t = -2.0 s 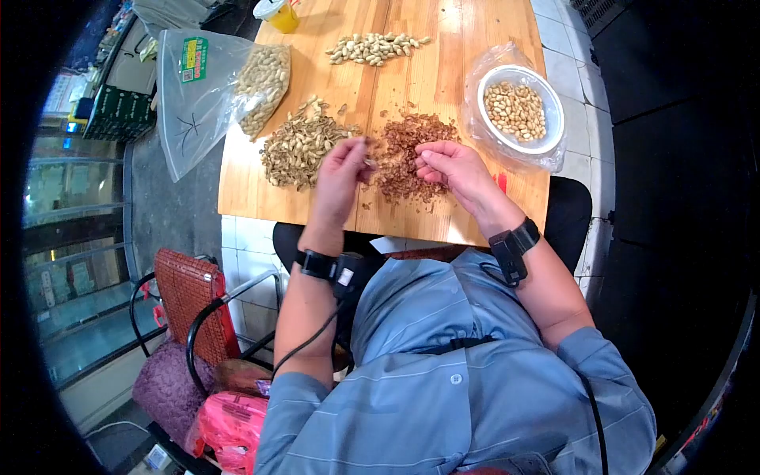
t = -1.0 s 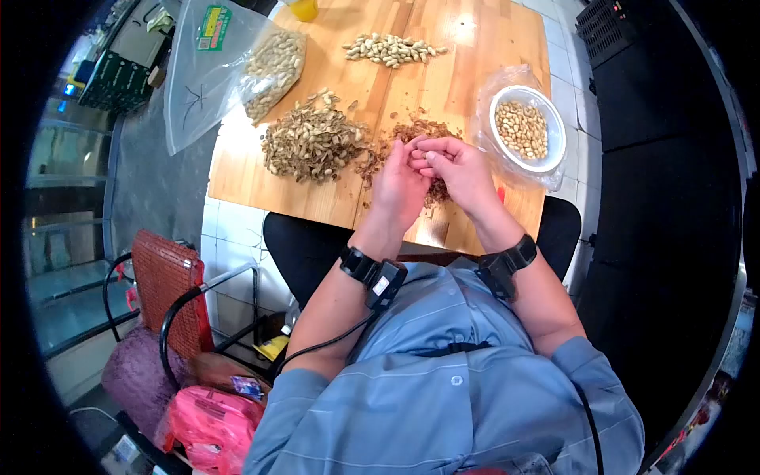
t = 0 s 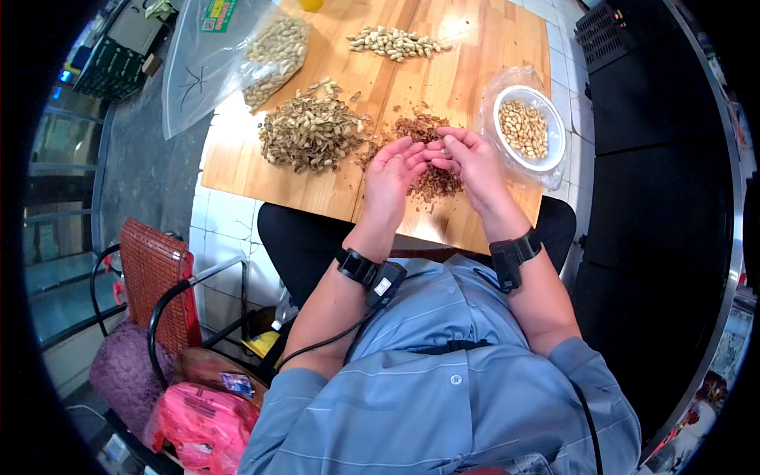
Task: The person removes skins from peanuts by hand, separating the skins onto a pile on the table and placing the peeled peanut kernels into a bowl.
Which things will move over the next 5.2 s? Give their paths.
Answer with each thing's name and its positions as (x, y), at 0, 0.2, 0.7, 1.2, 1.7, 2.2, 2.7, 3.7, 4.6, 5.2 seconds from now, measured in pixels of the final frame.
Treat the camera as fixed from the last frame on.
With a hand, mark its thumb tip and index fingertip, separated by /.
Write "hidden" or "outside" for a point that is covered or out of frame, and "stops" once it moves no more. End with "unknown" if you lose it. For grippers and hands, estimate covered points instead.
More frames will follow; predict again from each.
small bunch of peanut kernels: (437, 154) (444, 154) (437, 156) (420, 153) (401, 157) (452, 146) (536, 127) (527, 118) (524, 126) hidden
left hand: (401, 150)/(410, 138) (396, 145)/(400, 132) (384, 139)/(401, 139) (404, 136)/(425, 135) (375, 141)/(408, 128) (426, 121)/(458, 118) (521, 93)/(540, 105) (489, 80)/(525, 94) (488, 86)/(525, 103) (505, 88)/(533, 107)
right hand: (448, 139)/(440, 133) (448, 144)/(439, 136) (447, 145)/(435, 132) (439, 141)/(427, 131) (438, 154)/(436, 137) (451, 152)/(452, 143) (545, 125)/(543, 120) (549, 118)/(546, 118) (536, 118)/(535, 117) (542, 126)/(542, 126)

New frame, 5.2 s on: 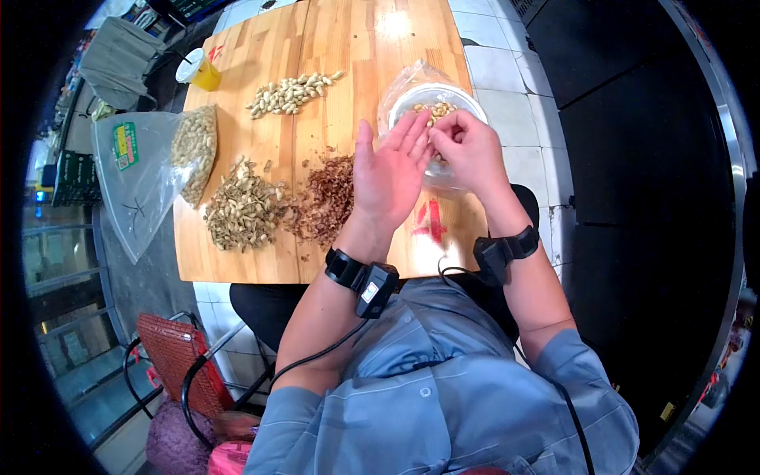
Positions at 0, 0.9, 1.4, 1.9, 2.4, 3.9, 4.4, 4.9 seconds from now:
left hand: (361, 121)/(418, 115) (323, 185)/(320, 167) (293, 182)/(334, 168) (290, 101)/(287, 97) (298, 87)/(292, 84) (339, 237)/(347, 232) (348, 230)/(356, 224) (340, 223)/(350, 218)
right hand: (435, 132)/(438, 130) (424, 125)/(414, 116) (320, 192)/(317, 163) (362, 214)/(344, 199) (359, 205)/(347, 194) (343, 224)/(332, 221) (328, 220)/(316, 236) (327, 209)/(314, 215)

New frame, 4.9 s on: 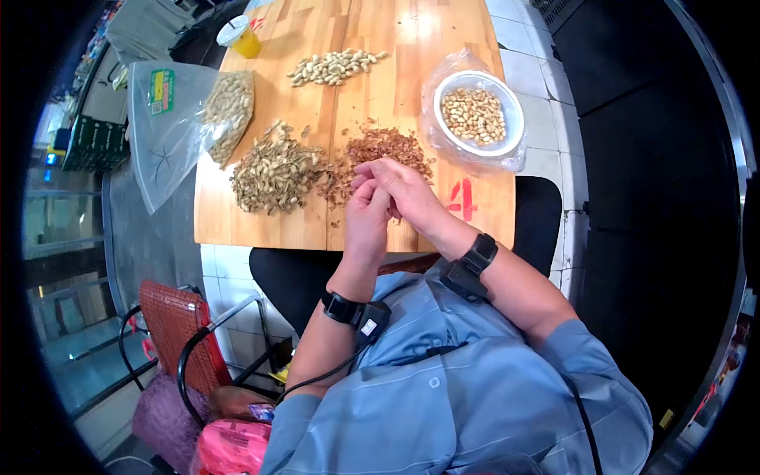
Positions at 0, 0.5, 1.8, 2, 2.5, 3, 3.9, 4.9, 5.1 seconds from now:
single peanut: hidden hidden (390, 181) (387, 178) (373, 178) (375, 178) (379, 178) (385, 180) (379, 184)
left hand: (384, 184)/(393, 181) (391, 184)/(394, 174) (397, 186)/(393, 172) (389, 188)/(386, 172) (374, 182)/(381, 174) (384, 184)/(390, 179) (379, 184)/(384, 184) (386, 183)/(378, 182) (382, 186)/(374, 185)
right hand: (378, 164)/(359, 172) (372, 174)/(359, 179) (399, 167)/(394, 166) (400, 171)/(396, 174) (384, 166)/(370, 158) (382, 168)/(365, 171) (389, 171)/(382, 177) (388, 193)/(380, 197) (386, 194)/(376, 195)

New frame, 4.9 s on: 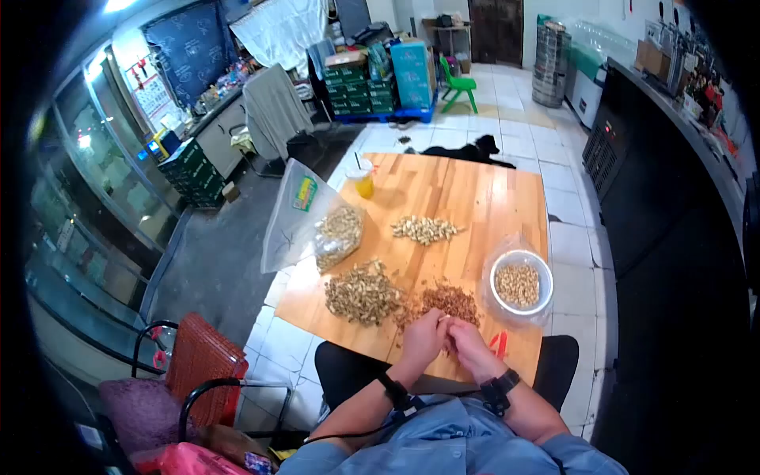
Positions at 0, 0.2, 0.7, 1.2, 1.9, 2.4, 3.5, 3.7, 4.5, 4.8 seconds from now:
left hand: (447, 320)/(442, 319) (444, 322)/(439, 320) (390, 299)/(384, 289) (433, 319)/(432, 314) (445, 321)/(445, 320) (441, 324)/(439, 322) (453, 308)/(453, 305) (445, 318)/(448, 318) (481, 292)/(480, 289) (513, 277)/(514, 274)
right hand: (446, 328)/(440, 329) (444, 329)/(438, 328) (448, 324)/(445, 320) (445, 318)/(441, 314) (448, 312)/(447, 320) (448, 317)/(444, 321) (462, 314)/(457, 312) (451, 318)/(448, 317) (461, 312)/(457, 312) (467, 311)/(464, 304)

